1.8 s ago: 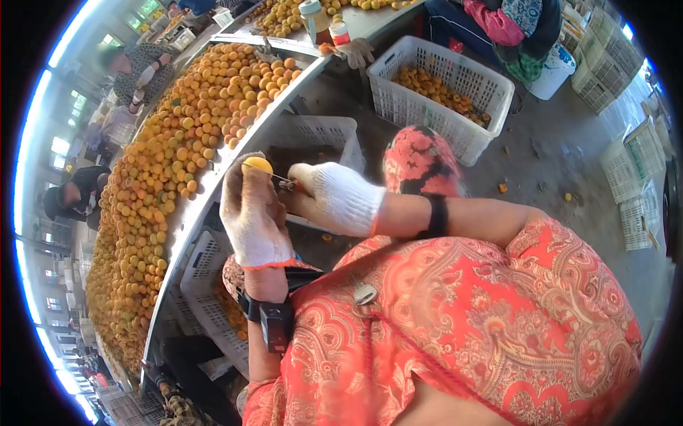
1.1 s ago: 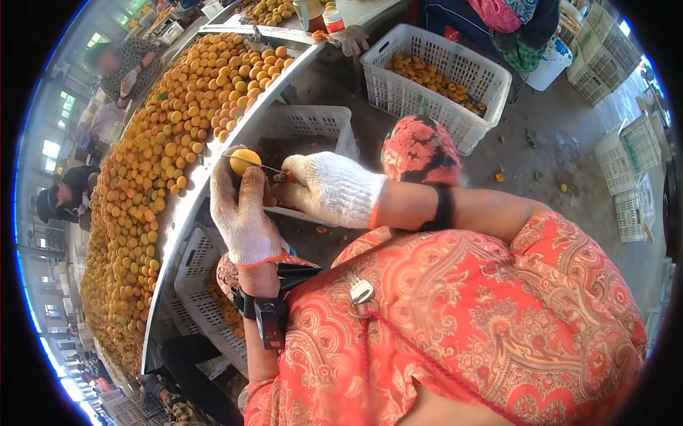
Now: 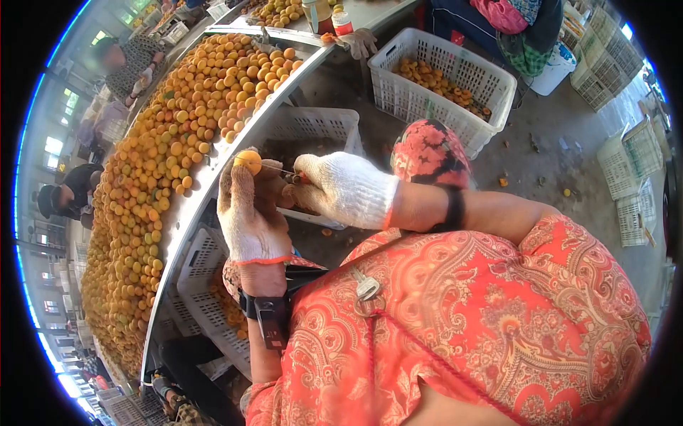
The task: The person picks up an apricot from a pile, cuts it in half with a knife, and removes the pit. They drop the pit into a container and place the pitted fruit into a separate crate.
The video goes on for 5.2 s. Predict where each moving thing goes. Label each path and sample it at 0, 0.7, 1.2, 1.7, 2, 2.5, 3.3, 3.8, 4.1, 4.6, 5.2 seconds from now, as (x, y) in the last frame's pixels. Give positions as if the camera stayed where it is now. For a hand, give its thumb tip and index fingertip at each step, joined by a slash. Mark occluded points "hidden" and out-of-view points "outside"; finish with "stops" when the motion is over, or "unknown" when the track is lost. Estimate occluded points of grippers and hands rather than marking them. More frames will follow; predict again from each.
red-handled pitting knife: (292, 175) (293, 169) (285, 162) (277, 195) (281, 209) (274, 125) (258, 125) (249, 131) (258, 133) (248, 149) (248, 122)
yellow-orange apricot: (248, 163) (257, 153) (258, 150) (240, 193) (229, 199) (264, 176) hidden hidden hidden hidden (257, 156)
left hand: (239, 168)/(250, 155) (235, 160)/(262, 145) (247, 152)/(259, 138) (203, 200)/(245, 185) (195, 203)/(242, 197) (238, 166)/(269, 156) (249, 139)/(269, 131) (247, 151)/(258, 149) (253, 150)/(265, 147) (245, 153)/(267, 142) (243, 150)/(255, 150)
right hand: (292, 193)/(308, 184) (295, 182)/(309, 172) (282, 178)/(293, 166) (273, 223)/(270, 181) (285, 234)/(277, 186) (252, 154)/(283, 136) (251, 133)/(259, 132) (240, 141)/(253, 147) (249, 144)/(261, 146) (248, 157)/(255, 149) (240, 138)/(246, 137)

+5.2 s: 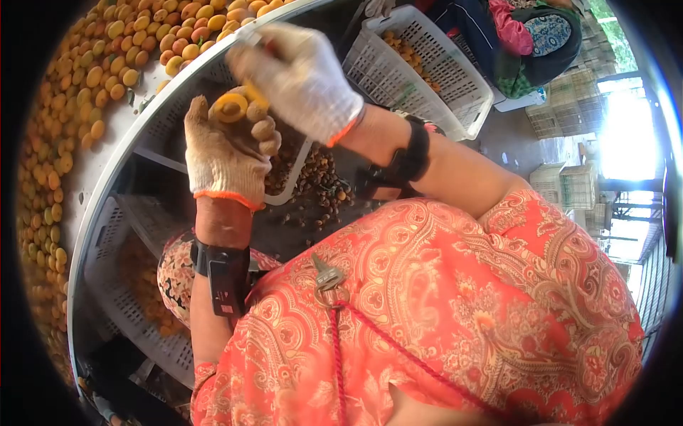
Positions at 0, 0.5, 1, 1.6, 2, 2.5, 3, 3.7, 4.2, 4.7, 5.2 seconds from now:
red-handled pitting knife: (254, 40) (296, 77) outside outside (332, 15) (324, 34) (345, 41) (280, 96) (298, 95) (290, 97) (328, 55)
yellow-orange apricot: (235, 105) (266, 112) (276, 114) (280, 117) (277, 118) (272, 115) (268, 113) (256, 143) (131, 331) hidden hidden
yellow-orange apricot: hidden hidden hidden hidden hidden hidden hidden hidden hidden (169, 63) (204, 9)
left hand: (212, 89)/(238, 94) (251, 90)/(278, 96) (279, 111)/(285, 103) (290, 111)/(294, 107) (295, 111)/(290, 112) (294, 127)/(290, 112) (287, 118)/(287, 113) (229, 105)/(258, 126) (69, 298)/(72, 293) (165, 74)/(173, 55) (200, 27)/outside
right hand: (231, 66)/(235, 67) outside outside/(281, 6) outside/(314, 28) (296, 10)/(311, 43) (289, 34)/(300, 50) (316, 28)/(331, 51) (270, 126)/(267, 105) (292, 113)/(296, 106) (291, 111)/(295, 108) (325, 75)/(326, 70)

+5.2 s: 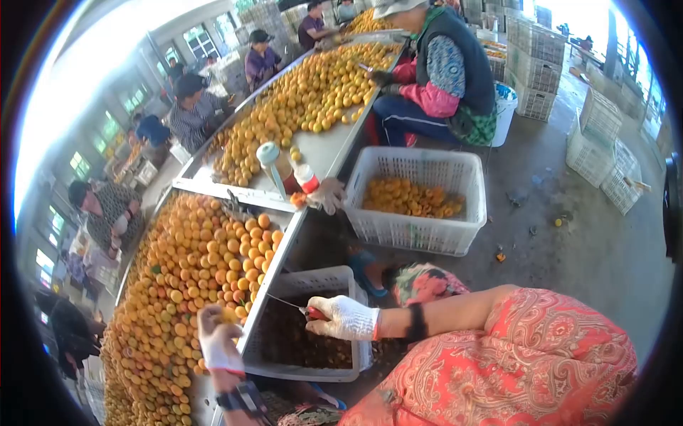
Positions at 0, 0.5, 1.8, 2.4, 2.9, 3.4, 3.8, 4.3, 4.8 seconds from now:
red-handled pitting knife: (305, 311) (306, 368) (329, 425) (328, 410) (322, 403) (317, 388) (322, 390) (326, 409) (316, 418)
yellow-orange apricot: (227, 317) (314, 379) outside outside (288, 420) (281, 397) (293, 397) (279, 395) (336, 425)
left hand: (233, 328)/(221, 310) (332, 391)/(306, 363) outside/(272, 419) outside/(275, 418) outside/(287, 393) (269, 410)/(270, 385) (278, 415)/(298, 379) (264, 403)/(277, 391) (344, 422)/(311, 393)
right hand: (309, 328)/(312, 317) (321, 388)/(317, 368) outside/(344, 423) outside/(343, 409) (332, 414)/(325, 398) (328, 401)/(330, 382) (331, 403)/(336, 385) (336, 419)/(333, 402) outside/(325, 415)

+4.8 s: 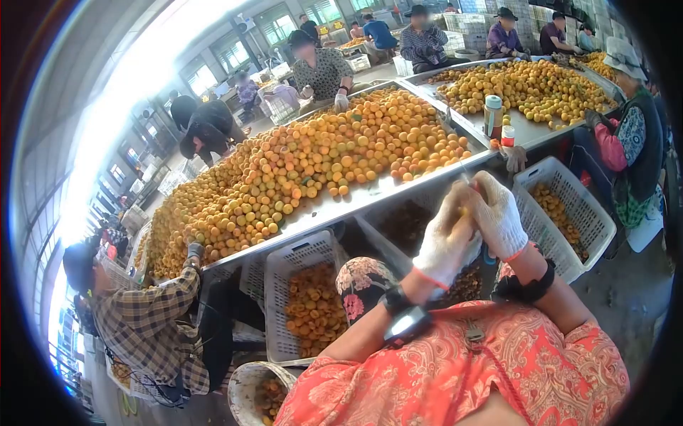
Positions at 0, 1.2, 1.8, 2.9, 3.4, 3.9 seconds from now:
red-handled pitting knife: (470, 183) (462, 179) (463, 192) (513, 166) (500, 165) (483, 178)
yellow-orange apricot: (463, 210) (450, 222) (445, 219) (466, 228) (460, 224) hidden
left hand: (469, 209)/(466, 186) (448, 210)/(453, 211) (455, 218)/(446, 192) (474, 234)/(471, 217) (472, 230)/(469, 214) (428, 205)/(425, 208)
right hand: (465, 188)/(469, 193) (451, 181)/(448, 191) (451, 201)/(451, 206) (495, 154)/(487, 181) (486, 153)/(481, 174) (472, 172)/(473, 184)

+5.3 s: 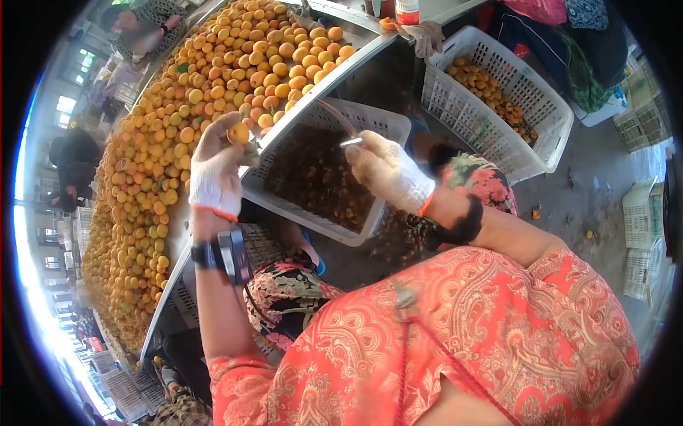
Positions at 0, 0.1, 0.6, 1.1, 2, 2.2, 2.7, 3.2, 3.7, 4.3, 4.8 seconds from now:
red-handled pitting knife: (353, 142) (346, 149) (335, 263) (347, 257) (337, 247) (341, 236) (342, 226) (329, 215) (362, 230) (319, 301) (376, 199)
yellow-orange apricot: (238, 133) (248, 149) (281, 267) (298, 272) (291, 240) (308, 238) (311, 210) (301, 202) (341, 273) (322, 252) (311, 241)
left hand: (241, 144)/(237, 115) (251, 167)/(244, 128) (304, 291)/(265, 230) (320, 284)/(273, 259) (255, 242)/(291, 223) (298, 245)/(316, 219) (282, 212)/(319, 194) (271, 200)/(303, 198) (348, 282)/(332, 217) (298, 282)/(341, 259) (269, 232)/(309, 207)
right hand: (348, 153)/(348, 161) (342, 164)/(343, 168) (331, 301)/(349, 275) (343, 287)/(357, 256) (334, 270)/(347, 243) (341, 262)/(355, 231) (340, 251)/(356, 222) (329, 239)/(346, 217) (333, 273)/(363, 243) (312, 319)/(322, 294) (323, 238)/(336, 226)

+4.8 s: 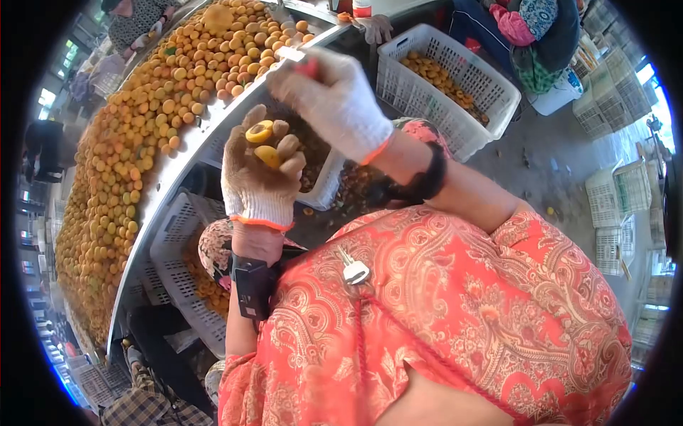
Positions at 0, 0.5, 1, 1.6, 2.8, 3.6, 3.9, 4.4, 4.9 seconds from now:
red-handled pitting knife: (299, 61) (351, 13) (354, 27) (326, 61) (330, 85) (338, 106) (326, 108) (247, 171) (238, 201)
yellow-orange apricot: (263, 141) (295, 139) (308, 150) hidden hidden hidden hidden hidden hidden
yellow-orange apricot: hidden hidden hidden hidden hidden (225, 81) (237, 105) (194, 198) (191, 227)
left hand: (232, 131)/(264, 112) (299, 145)/(299, 119) (328, 149)/(322, 136) (246, 108)/(250, 116) (151, 134)/(155, 127) (231, 84)/(228, 75) (248, 112)/(239, 93) (200, 203)/(192, 178) (197, 233)/(188, 207)
right hand: (266, 78)/(276, 84) outside/(293, 36) (305, 28)/(302, 64) (306, 64)/(310, 74) (316, 90)/(319, 102) (330, 108)/(335, 118) (316, 117)/(320, 122) (245, 186)/(257, 192) (239, 220)/(255, 222)

